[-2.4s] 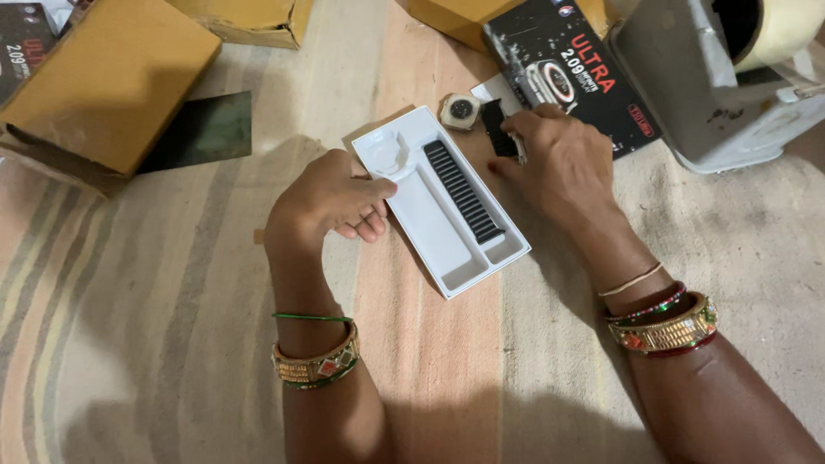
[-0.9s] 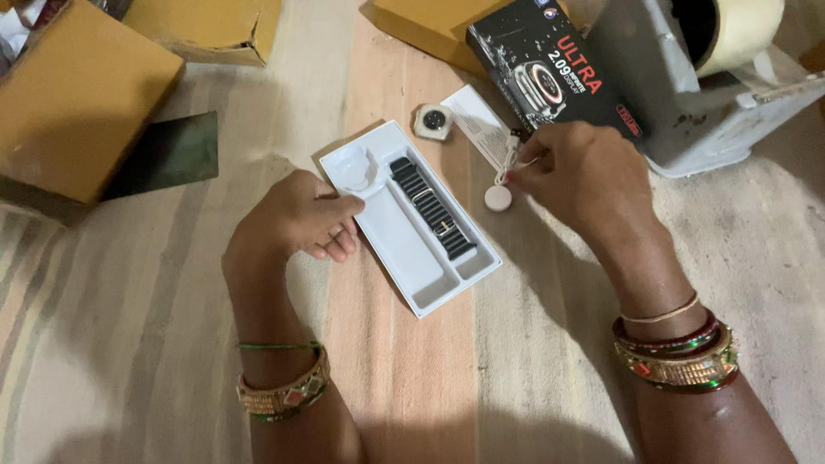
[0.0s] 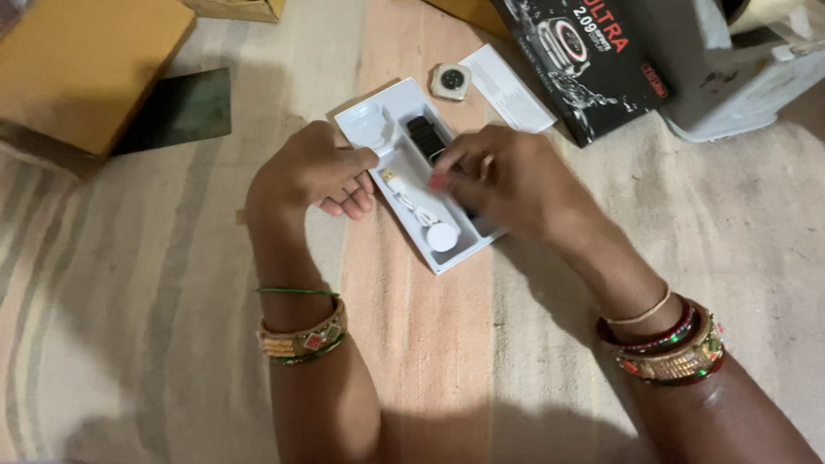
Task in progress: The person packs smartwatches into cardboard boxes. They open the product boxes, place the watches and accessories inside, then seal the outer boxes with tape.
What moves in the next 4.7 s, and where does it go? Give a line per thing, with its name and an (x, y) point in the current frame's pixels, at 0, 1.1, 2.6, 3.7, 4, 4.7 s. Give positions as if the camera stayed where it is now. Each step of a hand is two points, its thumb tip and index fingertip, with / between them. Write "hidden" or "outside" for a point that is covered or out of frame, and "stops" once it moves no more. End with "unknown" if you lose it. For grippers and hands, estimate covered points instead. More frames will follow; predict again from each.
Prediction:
white plastic box tray: (419, 178) (439, 185) (499, 216) stops
smartwatch body: (450, 81) (549, 46) (444, 124) (486, 143) (481, 146) (438, 124)
white paper leaflet: (505, 90) (505, 90) (505, 90) (505, 90) (496, 81) (529, 55)
left hand: (375, 157)/(369, 185) (388, 165)/(374, 190) (459, 181)/(437, 180) (481, 163)/(472, 149) (482, 162)/(477, 130) (463, 148)/(460, 117)
right hand: (455, 184)/(450, 173) outside/(537, 38) (506, 125)/(507, 110) (541, 87)/(541, 76) (519, 102)/(530, 70) (544, 67)/(563, 38)

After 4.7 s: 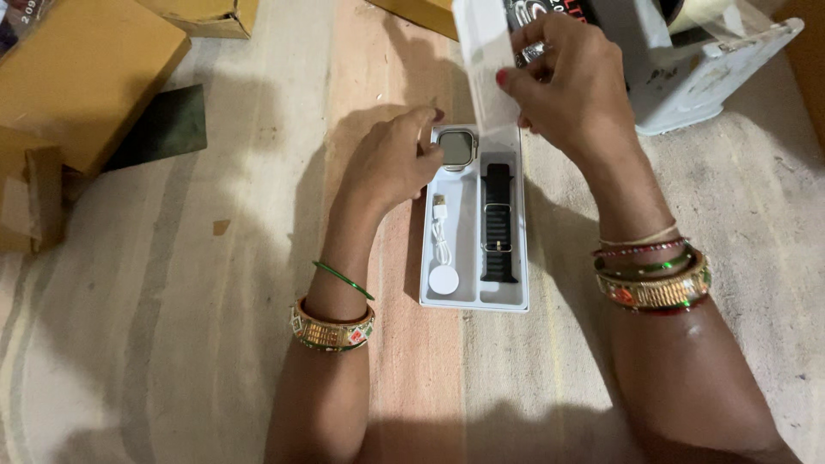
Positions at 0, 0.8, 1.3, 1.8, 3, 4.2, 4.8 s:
white plastic box tray: (474, 219) (471, 185) (471, 199) (454, 204) hidden hidden hidden
white paper leaflet: (487, 64) (451, 165) hidden hidden hidden hidden hidden
black Ultra smartwatch box lid: (552, 19) (548, 35) (473, 149) (469, 177) (575, 63) outside outside
brown cardboard shipping box: (418, 13) (418, 13) (418, 13) (418, 13) (418, 13) (441, 159) (428, 171)
left hand: (437, 152)/(432, 125) (401, 123)/(398, 123) (390, 84)/(397, 142) (397, 95)/(396, 134) (427, 84)/(416, 35) (452, 90)/(451, 55) (545, 147)/(500, 109)
right hand: (502, 75)/(518, 49) (509, 102)/(558, 23) (507, 210)/(517, 191) (455, 246)/(508, 175) (608, 10)/(593, 10) outside outside

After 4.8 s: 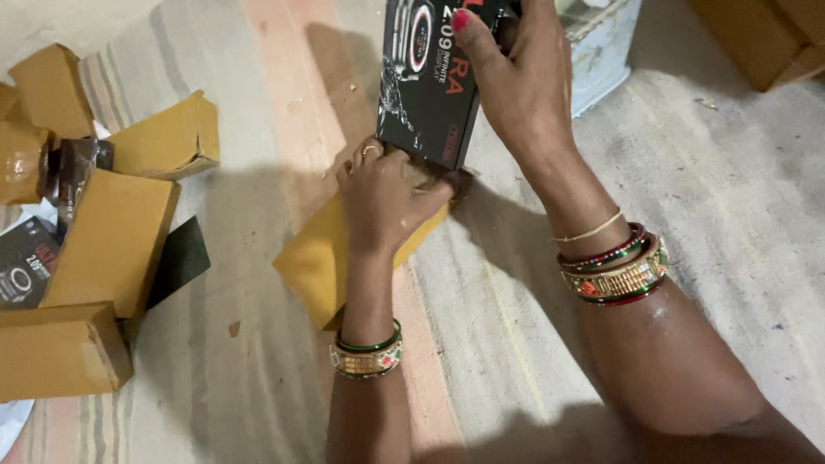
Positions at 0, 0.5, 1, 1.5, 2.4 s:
black Ultra smartwatch box lid: (436, 67) (434, 65) (439, 76) (434, 88) (368, 116)
brown cardboard shipping box: (355, 242) (354, 239) (358, 237) (355, 237) (308, 233)
left hand: (455, 181)/(410, 161) (460, 188)/(393, 139) (446, 189)/(383, 147) (441, 221)/(376, 131) (408, 192)/(313, 108)
right hand: (460, 15)/outside (476, 22)/(500, 10) (459, 52)/(496, 14) (447, 78)/(478, 47) (392, 105)/(398, 84)

